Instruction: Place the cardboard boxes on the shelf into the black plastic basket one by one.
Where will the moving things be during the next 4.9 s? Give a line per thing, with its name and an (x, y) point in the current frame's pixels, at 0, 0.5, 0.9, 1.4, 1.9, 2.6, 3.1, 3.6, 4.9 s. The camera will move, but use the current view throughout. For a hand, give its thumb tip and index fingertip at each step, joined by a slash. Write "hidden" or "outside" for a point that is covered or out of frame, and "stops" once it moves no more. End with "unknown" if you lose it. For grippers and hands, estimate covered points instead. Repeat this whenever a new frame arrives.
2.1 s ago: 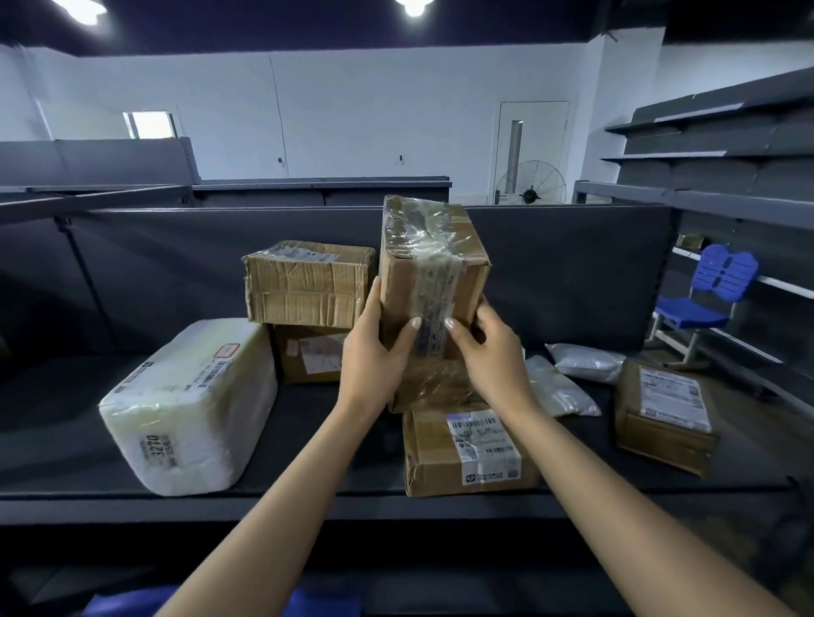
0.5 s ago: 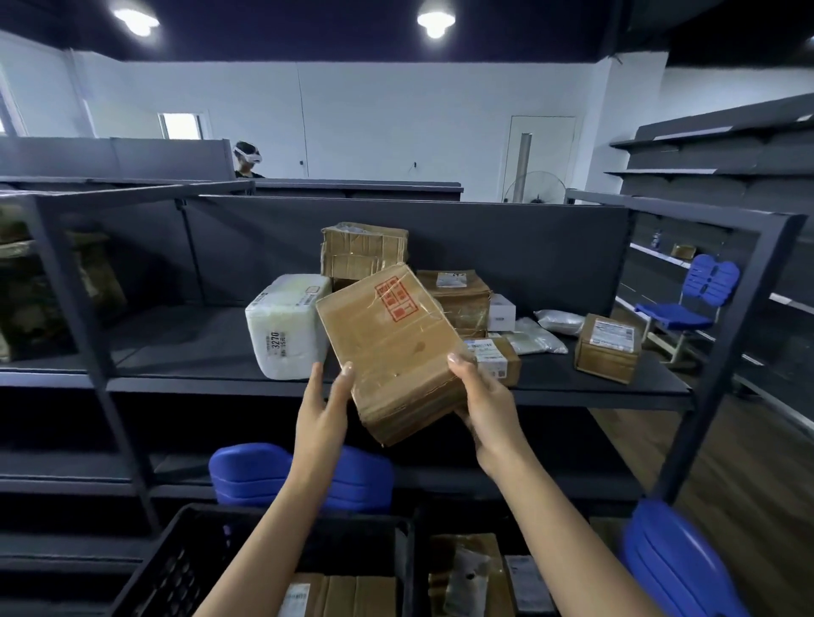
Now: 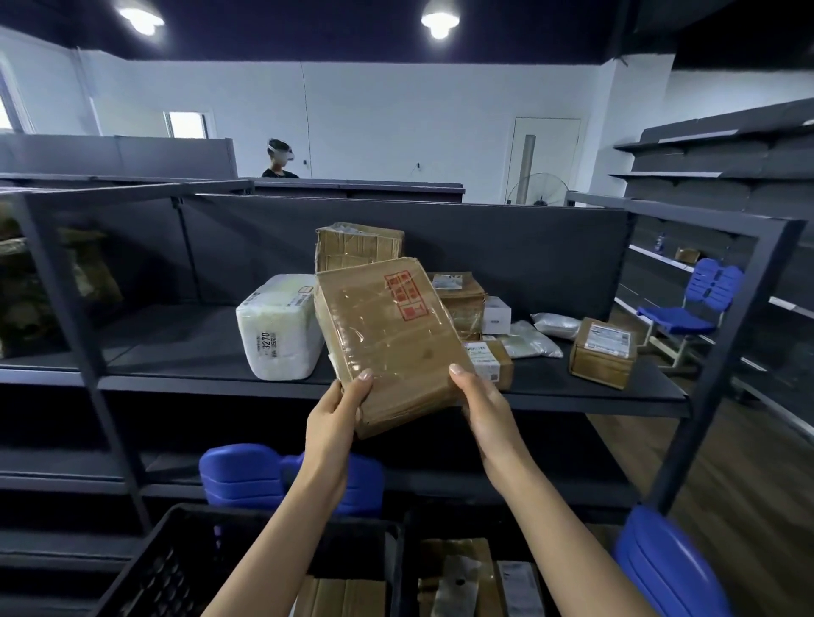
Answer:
taped cardboard box with red stamp: (392, 343) (394, 341) (419, 357) (421, 373) (421, 371) (432, 368) (421, 372) (428, 448) outside
left hand: (367, 377)/(378, 379) (404, 395)/(340, 352) (425, 427)/(369, 352) (388, 374)/(378, 350) (385, 381)/(374, 377) (393, 381)/(380, 364) (385, 381)/(380, 359) (391, 448)/(382, 436) outside
right hand: (444, 365)/(441, 361) (375, 362)/(427, 324) (401, 366)/(427, 357) (432, 383)/(436, 373) (456, 385)/(443, 377) (461, 371)/(467, 352) (456, 372)/(462, 352) (464, 439)/(471, 421) outside

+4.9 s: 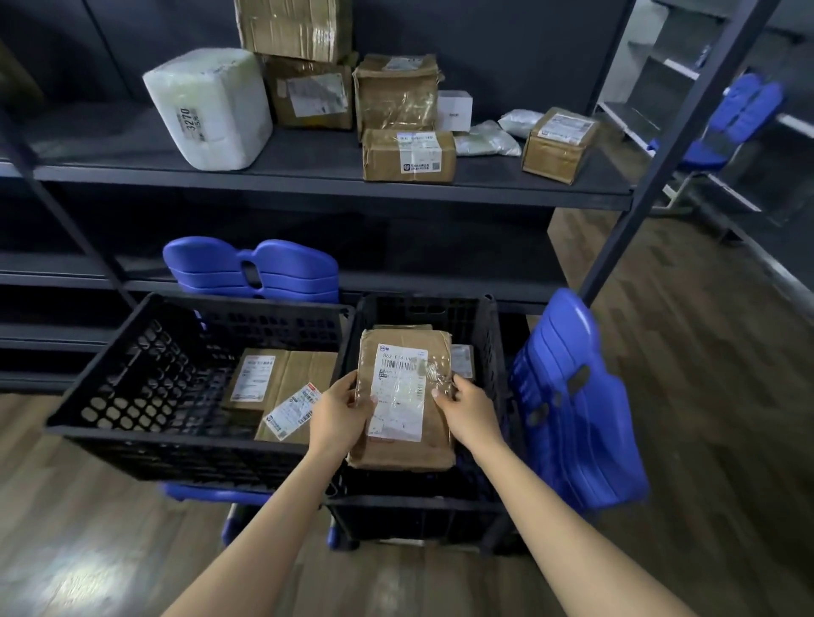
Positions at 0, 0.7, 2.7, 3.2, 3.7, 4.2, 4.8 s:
taped cardboard box with red stamp: (403, 398) (403, 424) (401, 452) stops
left hand: (373, 398)/(375, 376) (374, 429)/(362, 402) (388, 477)/(376, 453) (381, 485)/(377, 441) (396, 464)/(385, 423) (382, 373)/(369, 333) (338, 259)/(319, 222)
right hand: (431, 386)/(447, 369) (424, 427)/(438, 403) (410, 467)/(419, 442) (400, 477)/(408, 435) (416, 450)/(410, 418) (405, 361)/(423, 323) (386, 263)/(413, 231)

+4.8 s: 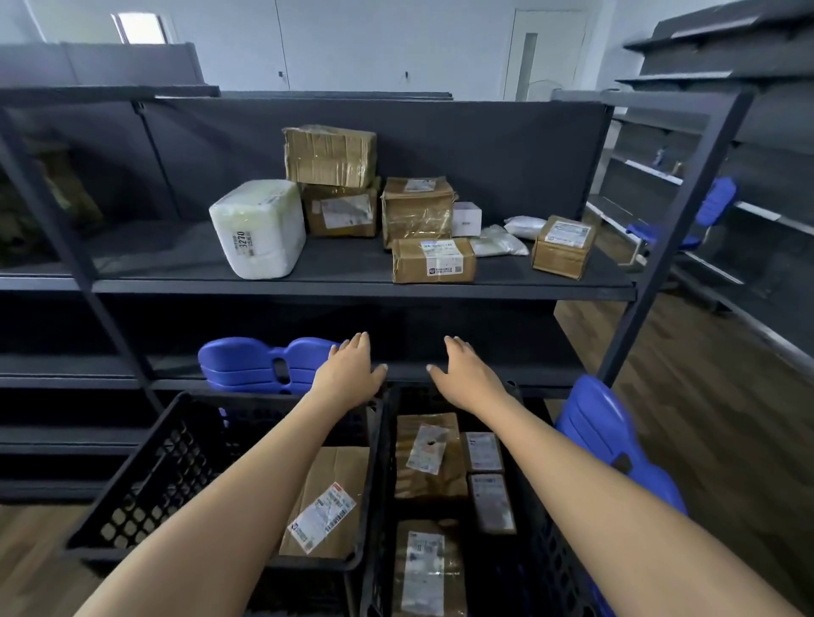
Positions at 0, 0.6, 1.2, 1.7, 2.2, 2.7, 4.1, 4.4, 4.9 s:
flat cardboard box with blue-marked label: (432, 260) (432, 260) (432, 261) (433, 252) (426, 266) (408, 304) (450, 340) (455, 345) (463, 337)
left hand: (385, 361)/(365, 326) (411, 283)/(383, 268) (401, 252)/(381, 258) (404, 245)/(409, 245) (389, 274)/(381, 257) (349, 326)/(336, 298) (394, 320)/(397, 312) (402, 327)/(404, 320) (411, 354)/(405, 319)
right hand: (428, 362)/(449, 331) (468, 273)/(484, 263) (466, 250)/(469, 252) (465, 245)/(463, 242) (466, 273)/(475, 253) (467, 324)/(477, 294) (521, 336)/(509, 327) (525, 333)/(510, 329) (522, 354)/(527, 329)

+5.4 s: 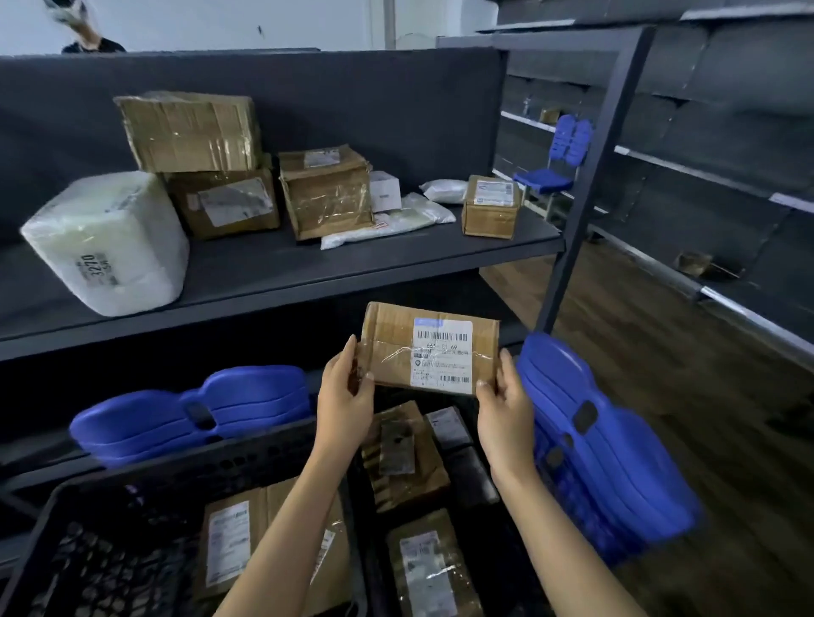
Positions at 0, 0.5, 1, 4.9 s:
flat cardboard box with blue-marked label: (429, 351) (435, 446) (478, 501) (528, 546)
left hand: (368, 375)/(354, 337) (403, 426)/(415, 421) (453, 481)/(467, 466) (435, 482)/(424, 448)
right hand: (482, 379)/(498, 344) (487, 465)/(494, 454) (503, 529)/(526, 533) (475, 484)/(493, 468)

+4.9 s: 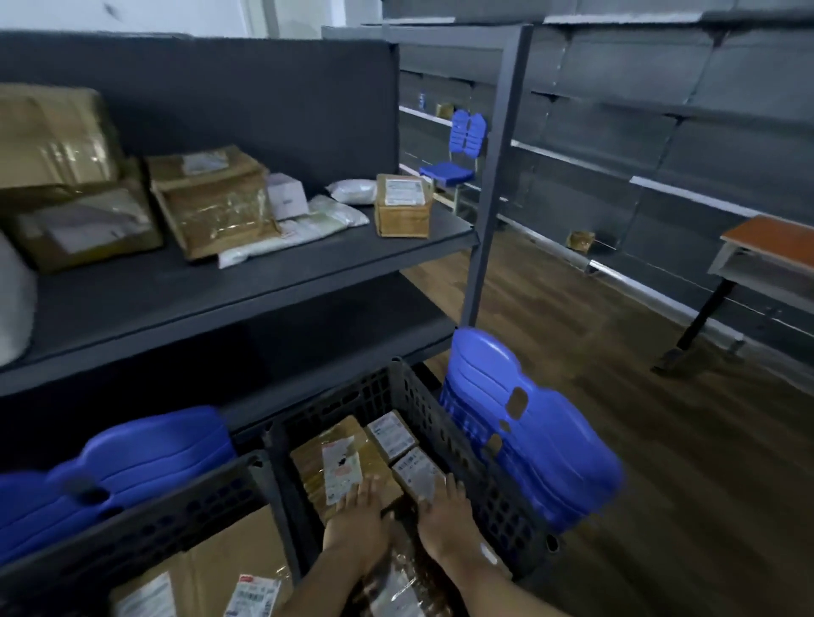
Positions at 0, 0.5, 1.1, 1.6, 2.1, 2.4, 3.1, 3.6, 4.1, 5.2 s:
small cardboard box with red-marked label: (403, 205) (403, 205) (403, 205) (403, 205) (398, 206) (401, 207) (378, 225) (352, 292) (337, 363) (310, 466)
left hand: (386, 501)/(369, 467) (359, 458)/(331, 432) (281, 374)/(242, 354) (331, 262)/(298, 248) (358, 212)/(337, 210) (379, 195)/(375, 210) (369, 231)/(358, 226) (344, 324)/(315, 307) (336, 429)/(288, 395) (312, 514)/(286, 501)
right hand: (426, 492)/(441, 469) (422, 436)/(415, 410) (361, 325)/(363, 301) (390, 233)/(391, 215) (411, 194)/(417, 181) (419, 192)/(417, 201) (404, 221)/(400, 208) (395, 301)/(388, 271) (394, 379)/(386, 329) (348, 460)/(337, 430)

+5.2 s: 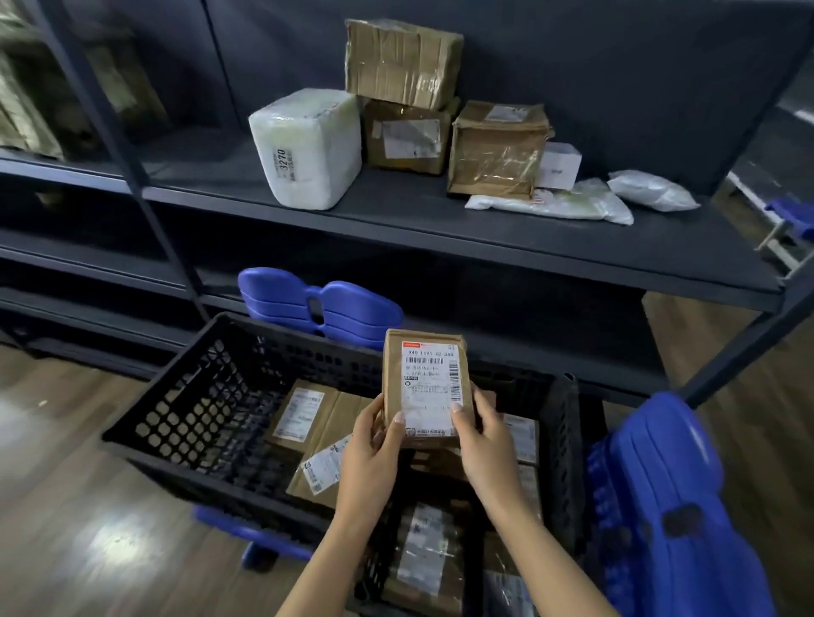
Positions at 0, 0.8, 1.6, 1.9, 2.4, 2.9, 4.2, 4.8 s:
small cardboard box with red-marked label: (426, 388) (236, 347) (229, 379) (231, 411) (243, 453) (244, 452) (252, 463) (259, 471)
left hand: (401, 414)/(393, 392) (213, 369)/(216, 351) (213, 386)/(216, 370) (217, 420)/(233, 407) (228, 457)/(237, 461) (226, 455)/(248, 449) (242, 461)/(266, 434) (233, 482)/(273, 441)
right hand: (452, 404)/(462, 378) (260, 369)/(287, 347) (250, 390)/(280, 373) (249, 429)/(272, 406) (260, 459)/(268, 449) (266, 459)/(263, 454) (274, 458)/(290, 429) (290, 479)/(283, 446)

